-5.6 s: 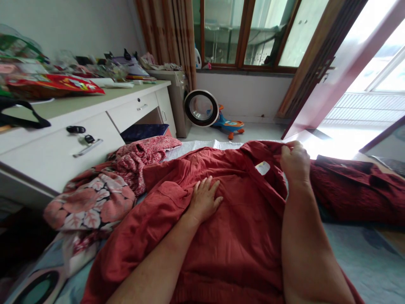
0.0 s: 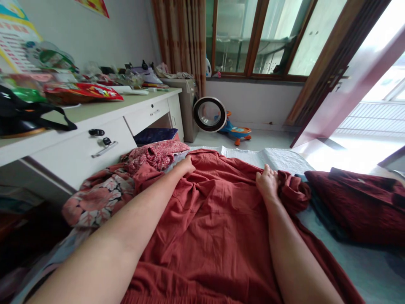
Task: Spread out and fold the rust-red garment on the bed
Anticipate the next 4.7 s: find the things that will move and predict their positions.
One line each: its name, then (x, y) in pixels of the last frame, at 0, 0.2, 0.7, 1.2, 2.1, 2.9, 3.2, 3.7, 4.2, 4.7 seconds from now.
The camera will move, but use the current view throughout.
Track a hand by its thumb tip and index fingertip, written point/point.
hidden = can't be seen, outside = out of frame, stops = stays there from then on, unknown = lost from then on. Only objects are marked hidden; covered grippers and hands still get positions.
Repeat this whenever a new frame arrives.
rust-red shirt: (218, 220) (220, 219) (226, 221) (224, 224) (225, 224) (225, 225) (225, 225) (225, 225) (224, 223) (221, 222)
right hand: (260, 173)/(264, 165) (263, 175)/(262, 170) (275, 165)/(272, 156) (255, 175)/(252, 178) (249, 178)/(248, 177) (242, 177)/(240, 174) (246, 176)/(245, 174) (247, 174)/(246, 173) (247, 167)/(245, 170) (248, 168)/(248, 174)

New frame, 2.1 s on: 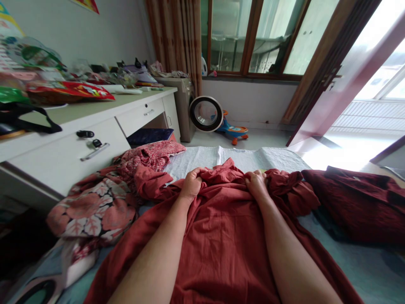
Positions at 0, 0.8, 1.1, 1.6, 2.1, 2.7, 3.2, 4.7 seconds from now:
rust-red shirt: (223, 226) (222, 228) (222, 228) (222, 227) (222, 225) (219, 225) (219, 220) (217, 210)
left hand: (205, 178)/(209, 175) (210, 183)/(213, 179) (207, 192)/(212, 175) (212, 177)/(212, 176) (203, 166)/(203, 168) (203, 171)/(206, 170) (201, 172)/(211, 154) (190, 154)/(189, 156)
right hand: (246, 178)/(245, 177) (240, 177)/(237, 174) (243, 176)/(242, 174) (244, 174)/(243, 173) (244, 167)/(242, 170) (245, 169)/(245, 175) (247, 168)/(246, 169) (254, 153)/(255, 151)

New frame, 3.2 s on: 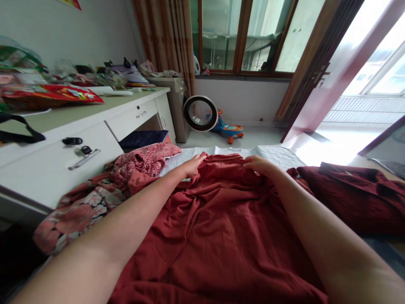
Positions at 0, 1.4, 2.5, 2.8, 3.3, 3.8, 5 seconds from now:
rust-red shirt: (218, 221) (217, 211) (216, 210) stops
left hand: (199, 174)/(208, 155) (187, 156)/(186, 158) (200, 160)/(200, 159) (199, 152)/(200, 151) (213, 162)/(212, 155) (198, 155)/(198, 158) (194, 152)/(192, 155)
right hand: (244, 167)/(244, 169) (250, 152)/(251, 150) (236, 158)/(235, 158) (240, 151)/(238, 149) (226, 158)/(227, 154) (229, 158)/(234, 156) (229, 158)/(232, 158)

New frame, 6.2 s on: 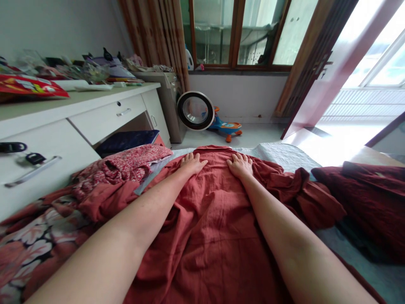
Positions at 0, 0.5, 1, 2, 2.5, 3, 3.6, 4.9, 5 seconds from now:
rust-red shirt: (213, 218) (212, 219) (213, 219) (217, 257) (217, 264) (222, 282) outside outside outside
left hand: (207, 160)/(197, 155) (202, 160)/(196, 153) (202, 172)/(200, 164) (138, 207)/(153, 198) (140, 224)/(157, 205) outside outside unknown
right hand: (228, 159)/(231, 156) (228, 159)/(236, 155) (238, 171)/(236, 164) (227, 293)/(214, 253) outside outside outside unknown

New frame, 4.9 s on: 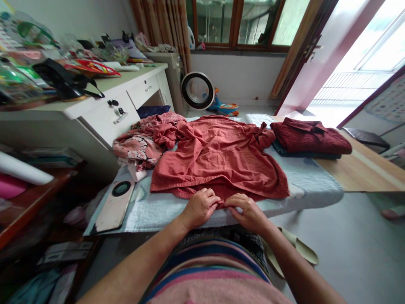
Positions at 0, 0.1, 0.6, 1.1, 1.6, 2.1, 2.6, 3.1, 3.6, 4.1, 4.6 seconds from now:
left hand: (219, 205)/(221, 203) (220, 210)/(221, 203) (218, 204)/(219, 203) (218, 202)/(219, 202) (219, 202)/(220, 202) (219, 205)/(220, 204) (187, 187)/(193, 182) (161, 178)/(160, 166) (144, 193)/(150, 189) (167, 158)/(172, 154) (161, 138)/(165, 138)
right hand: (229, 206)/(223, 207) (238, 200)/(233, 201) (279, 197)/(268, 183) (288, 187)/(281, 180) (293, 191)/(281, 185) (260, 185)/(257, 183) (210, 195)/(208, 187) (211, 197)/(207, 181) (208, 198)/(206, 183) (210, 199)/(205, 184) (204, 157)/(203, 150)

